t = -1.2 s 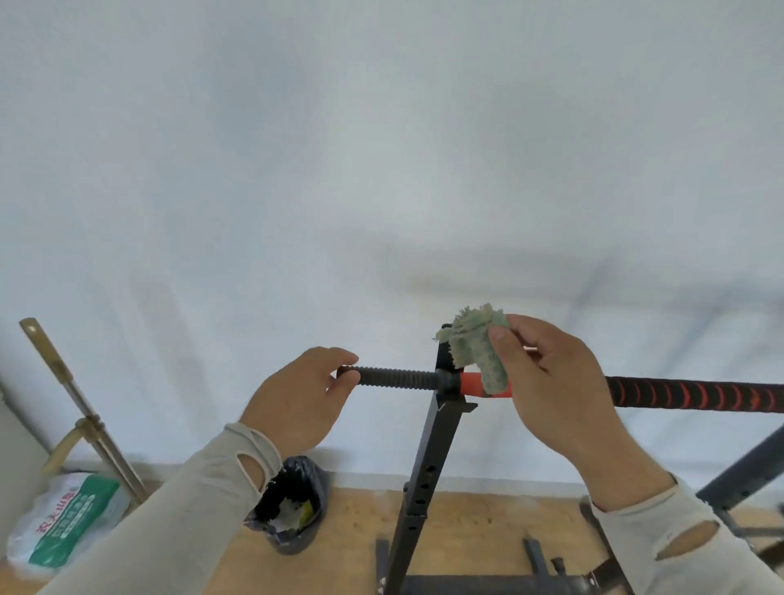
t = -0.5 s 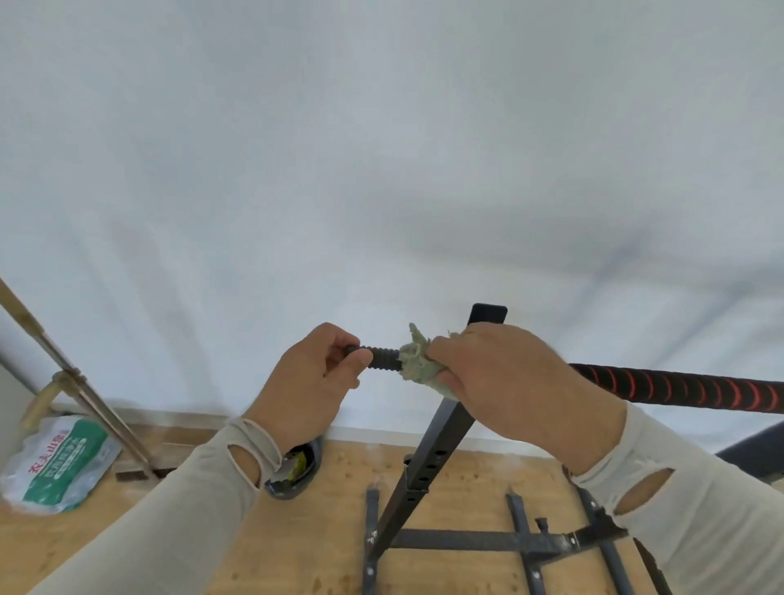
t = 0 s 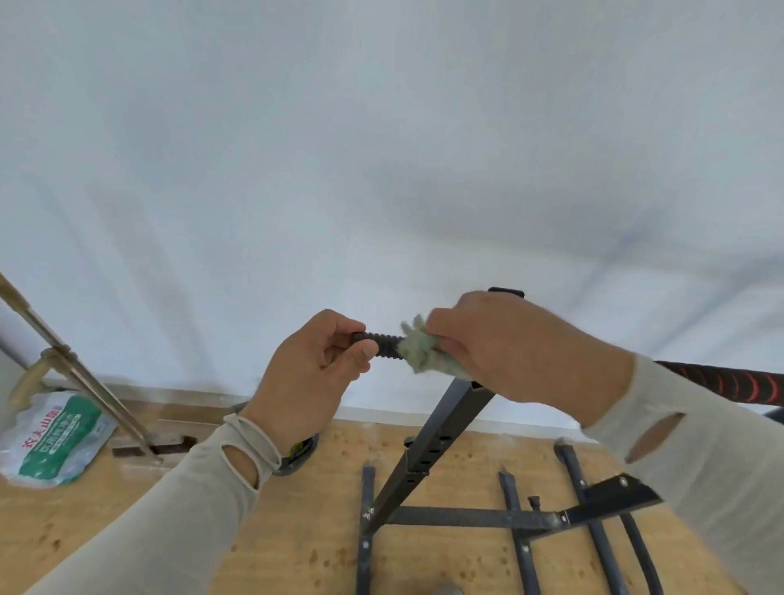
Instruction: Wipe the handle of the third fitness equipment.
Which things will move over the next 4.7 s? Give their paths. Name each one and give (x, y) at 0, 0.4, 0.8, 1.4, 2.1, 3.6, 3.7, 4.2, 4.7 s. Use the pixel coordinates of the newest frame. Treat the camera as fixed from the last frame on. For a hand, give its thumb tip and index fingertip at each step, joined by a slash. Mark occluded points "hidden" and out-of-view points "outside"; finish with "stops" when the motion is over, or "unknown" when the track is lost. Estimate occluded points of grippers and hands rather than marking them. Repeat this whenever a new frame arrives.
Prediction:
green striped cleaning cloth: (424, 348) (413, 350) (398, 350) (373, 346) (361, 348) (452, 338) (453, 341) (405, 340) (370, 344)
left hand: (370, 343)/(364, 336) (347, 344)/(362, 323) (359, 354)/(362, 339) (366, 351)/(371, 349) (362, 354)/(368, 355) (359, 332)/(373, 332) (360, 333)/(374, 330) (362, 344)/(372, 336) (362, 353)/(373, 347)
right hand: (438, 342)/(449, 343) (443, 341)/(439, 338) (408, 330)/(432, 345) (381, 321)/(387, 341) (368, 327)/(369, 344) (478, 350)/(459, 317) (482, 338)/(470, 317) (427, 334)/(414, 324) (379, 325)/(381, 316)

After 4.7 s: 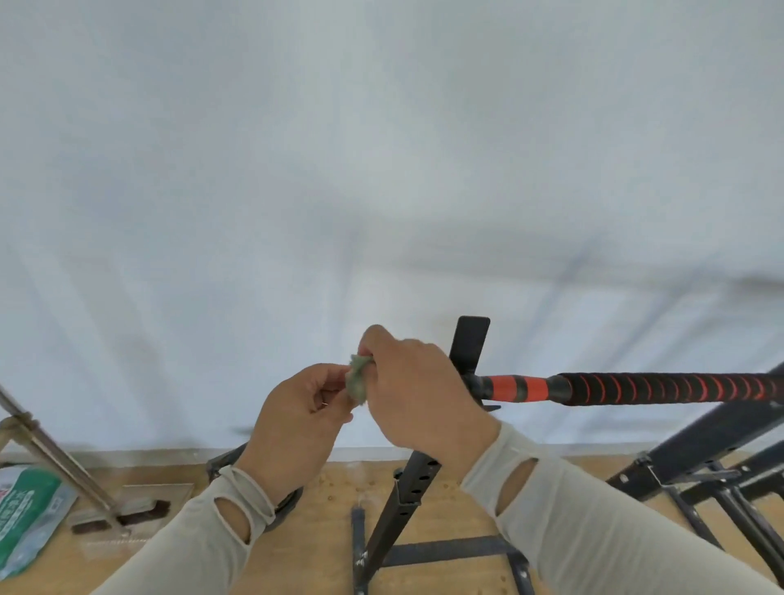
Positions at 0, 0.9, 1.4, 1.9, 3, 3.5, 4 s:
green striped cleaning cloth: (358, 379) (456, 402) (523, 507) outside outside (522, 546) (412, 386)
left hand: (350, 388)/(360, 381) (439, 382)/(414, 363) (480, 432)/(489, 449) (619, 424)/(607, 454) (522, 521)/(525, 521) (435, 499)/(415, 423) (357, 353)/(378, 333)
right hand: (365, 360)/(366, 352) (480, 377)/(449, 377) (554, 464)/(550, 478) (627, 535)/(611, 524) (634, 510)/(633, 496) (572, 460)/(578, 435) (457, 348)/(451, 328)

